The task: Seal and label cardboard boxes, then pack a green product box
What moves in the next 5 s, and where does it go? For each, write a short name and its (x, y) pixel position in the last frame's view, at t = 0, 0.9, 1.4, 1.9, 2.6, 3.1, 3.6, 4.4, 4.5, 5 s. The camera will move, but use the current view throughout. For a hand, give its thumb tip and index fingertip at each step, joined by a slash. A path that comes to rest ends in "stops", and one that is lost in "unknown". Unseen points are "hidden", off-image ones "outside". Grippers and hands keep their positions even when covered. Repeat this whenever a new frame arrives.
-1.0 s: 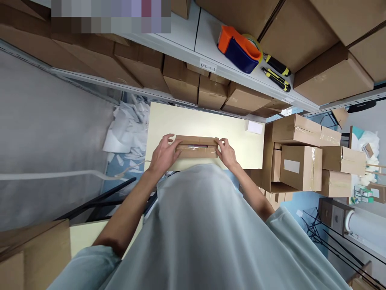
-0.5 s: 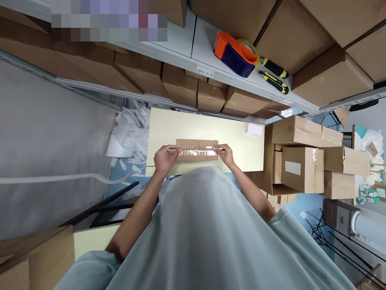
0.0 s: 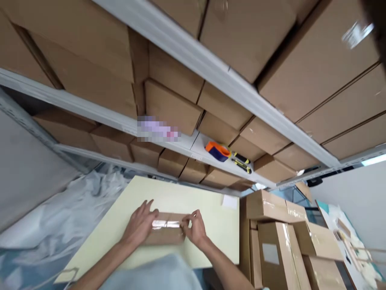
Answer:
orange and blue tape dispenser: (218, 151) (203, 177) (183, 211) (172, 225) (181, 251) (170, 226) (174, 225) (172, 226) stops
left hand: (149, 223)/(156, 217) (189, 196)/(190, 193) (170, 229)/(170, 223) (149, 224)/(157, 218) (122, 251)/(124, 252) (104, 237)/(112, 236) (119, 232)/(125, 233) (140, 231)/(134, 228) (139, 228)/(140, 225) (147, 226)/(149, 224)
right hand: (185, 223)/(183, 219) (200, 184)/(201, 180) (177, 225)/(180, 219) (175, 243)/(176, 230) (183, 266)/(188, 261) (175, 232)/(180, 229) (175, 232)/(183, 227) (172, 234)/(182, 228) (173, 235)/(182, 229) (173, 237)/(180, 233)

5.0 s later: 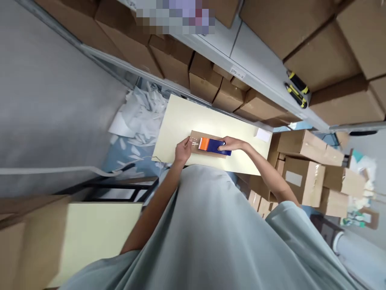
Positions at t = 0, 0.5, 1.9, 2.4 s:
orange and blue tape dispenser: (215, 146) (234, 154) (246, 141) (265, 52)
left hand: (191, 138)/(192, 137) (194, 140)/(189, 138) (231, 139)/(231, 131) (272, 80)/(271, 61)
right hand: (216, 152)/(220, 150) (231, 159)/(237, 158) (244, 144)/(249, 144) (266, 71)/(266, 64)

